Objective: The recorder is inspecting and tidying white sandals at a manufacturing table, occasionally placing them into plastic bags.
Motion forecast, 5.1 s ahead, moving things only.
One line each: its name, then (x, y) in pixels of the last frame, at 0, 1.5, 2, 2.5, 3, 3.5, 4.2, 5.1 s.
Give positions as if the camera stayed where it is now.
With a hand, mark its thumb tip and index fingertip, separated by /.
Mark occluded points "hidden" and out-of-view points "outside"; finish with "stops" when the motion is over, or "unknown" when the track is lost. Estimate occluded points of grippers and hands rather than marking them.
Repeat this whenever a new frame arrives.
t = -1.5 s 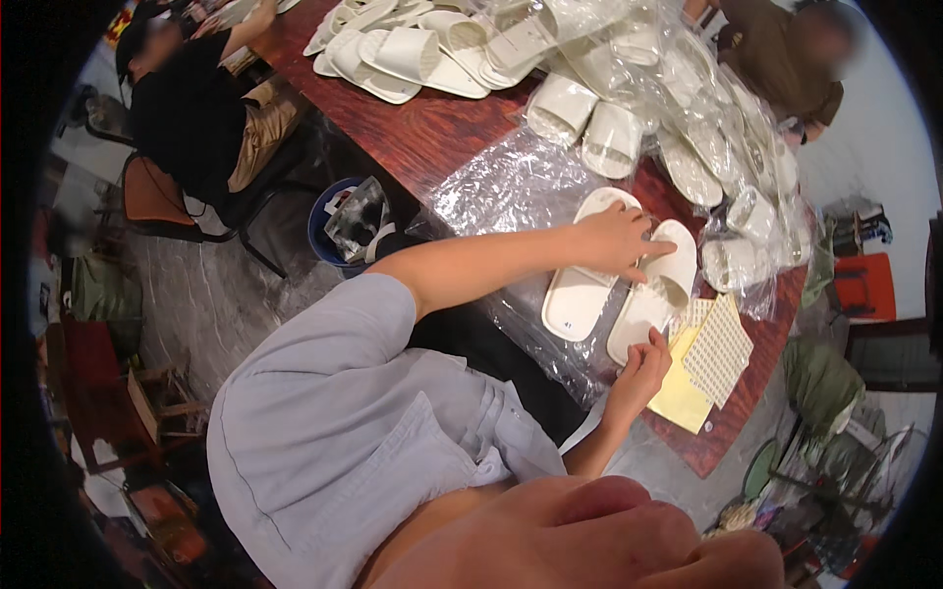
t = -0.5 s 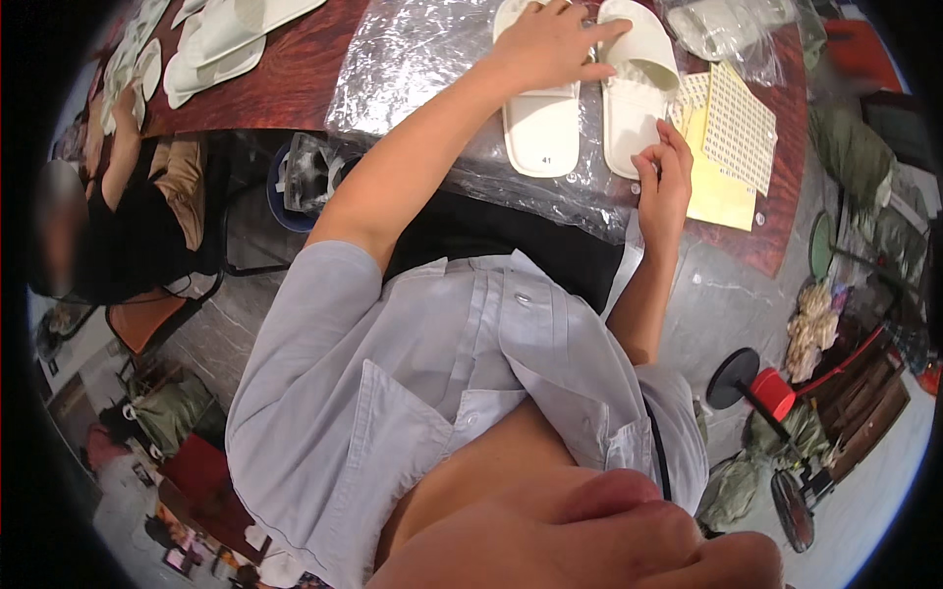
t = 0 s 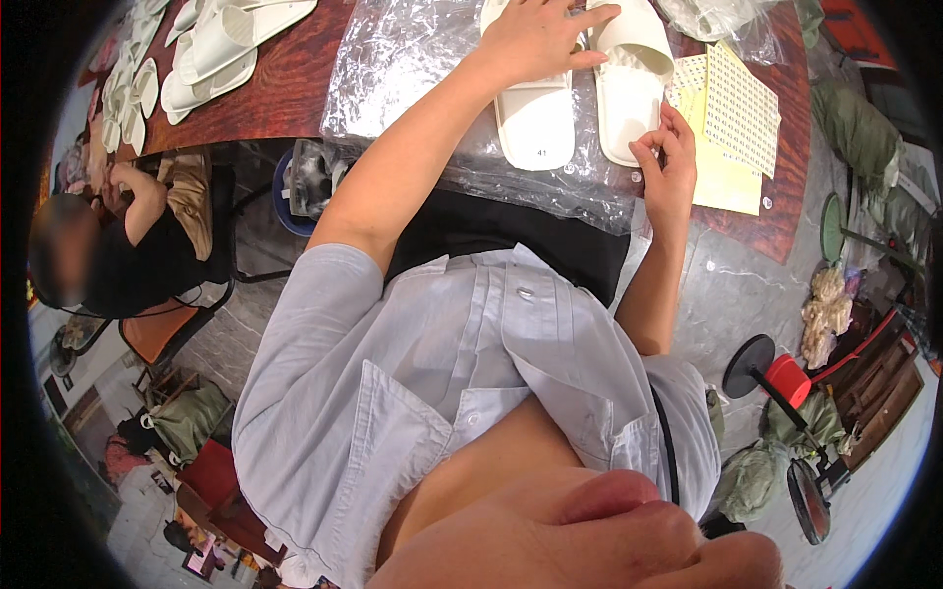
pair of white sandals: (582, 74) (266, 58) (230, 35) stops
pair of white sandals: outside outside outside outside outside outside (539, 6) (520, 76)
clear plastic bag: outside outside outside outside outside hidden (574, 25) (536, 67)
left hand: (600, 58)/(611, 5) (242, 32)/(238, 3) outside (608, 164)/(622, 115) (618, 162)/(626, 106) (624, 160)/(633, 101) (595, 153)/(602, 112) (608, 151)/(615, 118)
right hand: (634, 145)/(643, 138) (639, 133)/(645, 117) (645, 135)/(650, 119) (654, 132)/(653, 99) outside outside (749, 10)/outside (568, 93)/(537, 62)

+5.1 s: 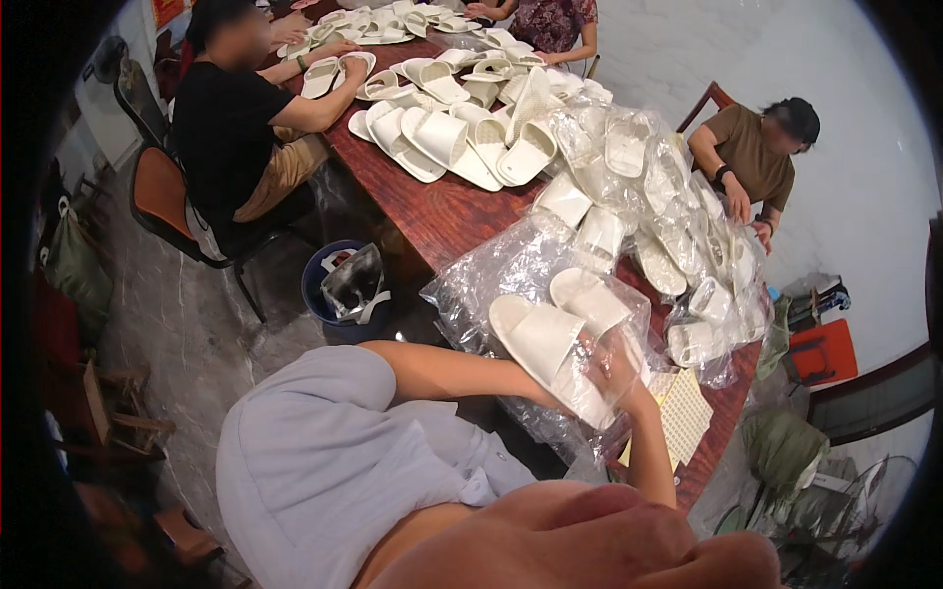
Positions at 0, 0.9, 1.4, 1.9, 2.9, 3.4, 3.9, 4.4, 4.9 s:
pair of white sandals: (572, 339) (561, 318) (570, 345) (604, 394) (708, 381) (572, 307) (618, 325) (612, 337) (610, 340)
clear plastic bag: (582, 339) (565, 326) (563, 325) (536, 326) (560, 350) (518, 301) stops
left hand: (586, 412)/(601, 394) (590, 460)/(617, 458) (555, 284)/(567, 269) (552, 295)/(569, 273) (580, 380)/(606, 359) (580, 366)/(597, 340) (561, 372)/(577, 338) (577, 341)/(594, 325) (570, 344)/(586, 337)
right hand: (586, 365)/(582, 336) (564, 333)/(561, 319) (577, 362)/(570, 350) (609, 410)/(607, 398) (719, 406)/(720, 395) (594, 321)/(588, 305) (617, 328)/(618, 314) (630, 351)/(628, 332) (621, 381)/(627, 374)

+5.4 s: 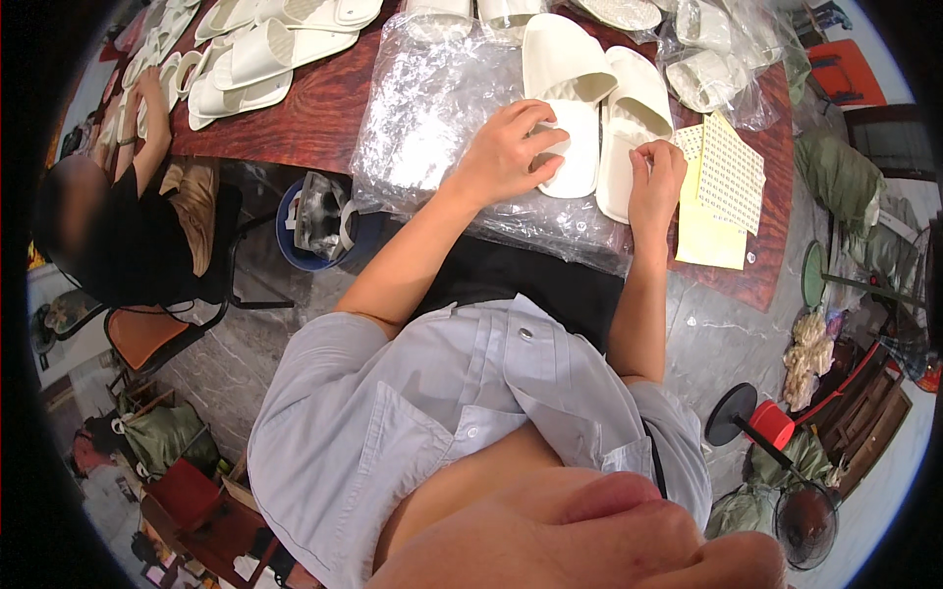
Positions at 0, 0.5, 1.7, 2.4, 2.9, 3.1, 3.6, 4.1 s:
left hand: (554, 159)/(563, 139) (589, 198)/(619, 171) (593, 210)/(623, 178) stops
right hand: (632, 156)/(642, 151) (629, 152)/(638, 149) (630, 193)/(640, 185) (655, 195)/(665, 187) (743, 240)/(747, 234) stops

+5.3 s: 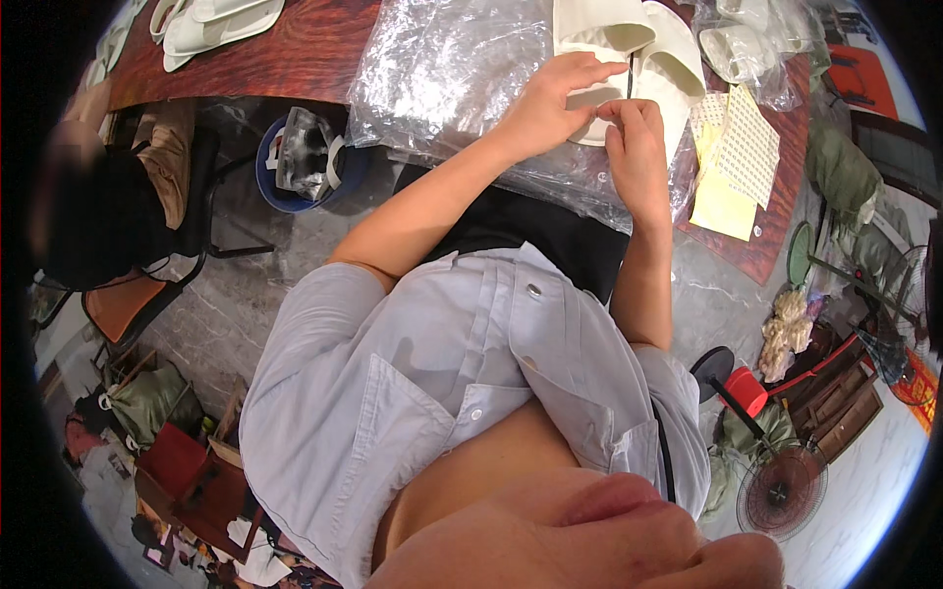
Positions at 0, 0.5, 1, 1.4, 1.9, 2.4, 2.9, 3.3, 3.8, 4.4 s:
pair of white sandals: (626, 66) (629, 67) (625, 60) (656, 40) outside outside outside outside outside hidden
pair of small white sandals: (740, 37) (740, 37) (740, 37) (740, 37) (740, 37) (740, 37) (740, 37) (740, 37) (757, 41) (765, 11)
clear plastic bag: (748, 50) (748, 50) (748, 50) (748, 50) (748, 50) (748, 50) (748, 50) (748, 50) (746, 43) (767, 21)
left hand: (589, 105)/(621, 66) (590, 103)/(623, 75) (576, 78)/(591, 32) (600, 77)/(591, 20) (644, 144)/(665, 94) (641, 151)/(662, 116) (623, 145)/(641, 110) (622, 147)/(661, 115) (621, 147)/(648, 113) (632, 151)/(654, 112)
right hand: (617, 127)/(607, 109) (638, 130)/(633, 112) (609, 56)/(617, 39) (677, 32)/(686, 25) outside (322, 43)/(258, 27) (643, 103)/(654, 68) (629, 96)/(643, 67) (731, 48)/(759, 30) (776, 17)/(784, 20)

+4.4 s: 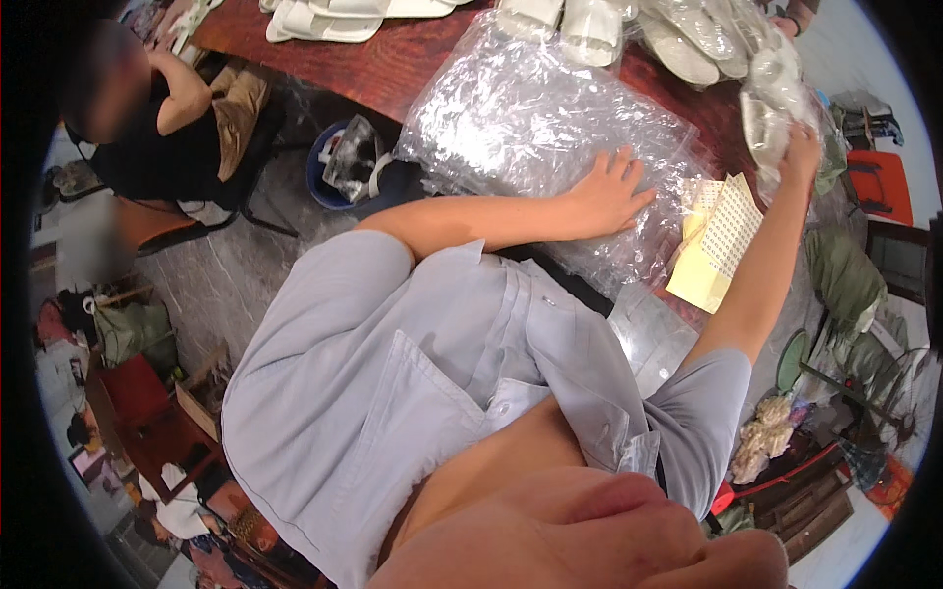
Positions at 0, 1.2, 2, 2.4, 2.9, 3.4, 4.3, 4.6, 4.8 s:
pair of small white sandals: (774, 106) (561, 119) (561, 118) (560, 116) (564, 107) (590, 124) (604, 178) (604, 183) (637, 206)
clear plastic bag: (778, 118) (571, 125) (563, 123) (562, 121) (557, 115) (571, 124) (595, 171) (586, 158) (572, 145)
left hand: (629, 222)/(654, 191) (623, 306)/(647, 295) (502, 84)/(498, 59) (488, 79)/(495, 57) (500, 94)/(524, 66) (496, 93)/(522, 75) (571, 144)/(611, 108) (574, 133)/(588, 99) (565, 130)/(581, 98)
right hand: (786, 113)/(795, 117) (644, 212)/(647, 193) (610, 202)/(601, 171) (626, 207)/(608, 178) (573, 146)/(561, 111) (596, 155)/(578, 131) (601, 186)/(604, 149) (609, 205)/(597, 189) (634, 225)/(630, 203)

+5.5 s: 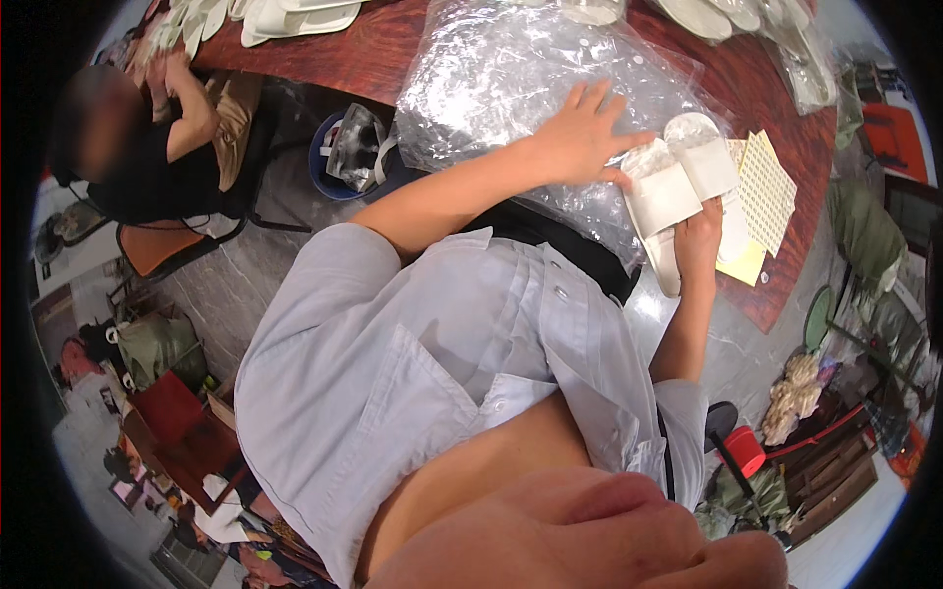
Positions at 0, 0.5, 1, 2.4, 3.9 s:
pair of small white sandals: (682, 188) (766, 251) (640, 117) (665, 127) (663, 126)
clear plastic bag: (553, 103) (604, 137) (526, 101) stops
left hand: (624, 181)/(653, 138) (628, 186)/(652, 137) (636, 174)/(654, 122) (621, 116)/(655, 88) (623, 119)/(656, 89)
right hand: (682, 207)/(681, 183) (758, 258)/(771, 240) (656, 151)/(658, 130) (706, 158)/(709, 152) (713, 172)/(714, 169)

